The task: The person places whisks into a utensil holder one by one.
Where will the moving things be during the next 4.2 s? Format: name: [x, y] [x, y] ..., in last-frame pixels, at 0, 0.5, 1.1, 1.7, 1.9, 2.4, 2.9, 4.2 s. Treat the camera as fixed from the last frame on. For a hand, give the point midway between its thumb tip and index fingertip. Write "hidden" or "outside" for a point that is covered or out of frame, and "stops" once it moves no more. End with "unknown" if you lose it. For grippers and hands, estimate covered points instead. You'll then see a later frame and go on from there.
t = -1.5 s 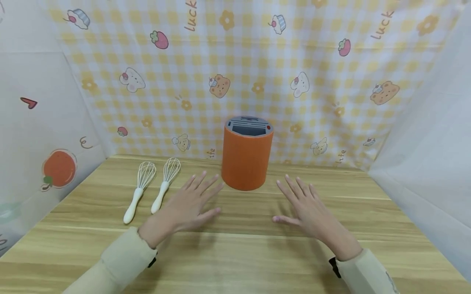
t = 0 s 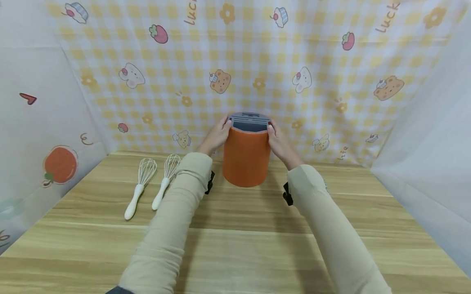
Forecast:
orange utensil holder: [247, 151] [247, 151] [247, 153] [247, 154] [247, 155] [247, 157] [248, 159] [249, 166]
left hand: [226, 115] [226, 117] [227, 118] [227, 120] [227, 121] [226, 123] [226, 125] [225, 132]
right hand: [268, 121] [267, 122] [268, 123] [269, 125] [269, 126] [270, 128] [271, 131] [274, 139]

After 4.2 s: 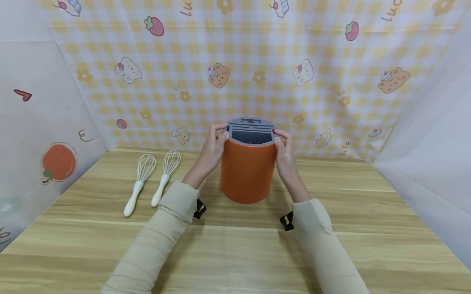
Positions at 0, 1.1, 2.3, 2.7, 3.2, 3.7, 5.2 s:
orange utensil holder: [248, 162] [249, 167] [249, 172] [250, 174] [250, 176] stops
left hand: [224, 128] [224, 133] [223, 139] [223, 141] [223, 144] [223, 145] [172, 149]
right hand: [274, 134] [276, 139] [278, 145] [279, 147] [280, 150] stops

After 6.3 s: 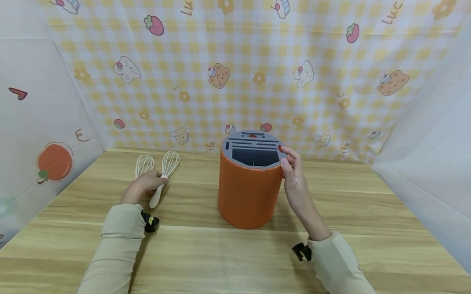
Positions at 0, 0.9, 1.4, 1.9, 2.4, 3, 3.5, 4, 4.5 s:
white whisk: [164, 177] [164, 178] [165, 176] [170, 164] [162, 143] [169, 128] [213, 141] [236, 156] [247, 150]
left hand: [163, 185] [159, 186] [161, 182] [167, 168] [166, 146] [177, 129] [223, 145] [244, 156] [253, 161]

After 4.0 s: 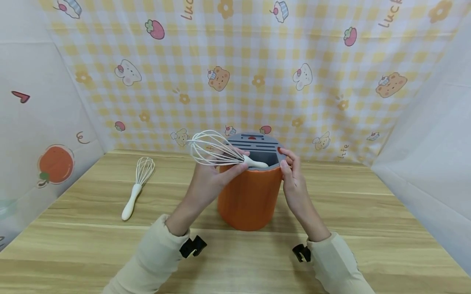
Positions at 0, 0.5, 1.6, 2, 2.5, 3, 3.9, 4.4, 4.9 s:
white whisk: [235, 158] [247, 152] [268, 153] stops
white whisk: [138, 186] [138, 186] [138, 186] [138, 186] [138, 186] [138, 186] [142, 172] [140, 179] [138, 185]
left hand: [244, 158] [253, 162] [256, 153] [256, 155] [240, 146] [193, 137] [143, 171] unknown

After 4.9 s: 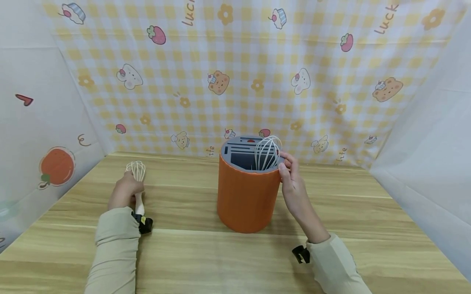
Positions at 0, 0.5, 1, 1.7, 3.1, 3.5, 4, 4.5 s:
white whisk: [138, 187] [140, 187] [144, 185] [158, 150] [199, 130] [218, 137] [234, 149] [242, 152]
left hand: [131, 183] [131, 185] [134, 178] [147, 146] [194, 125] [213, 133] [230, 144] [235, 144]

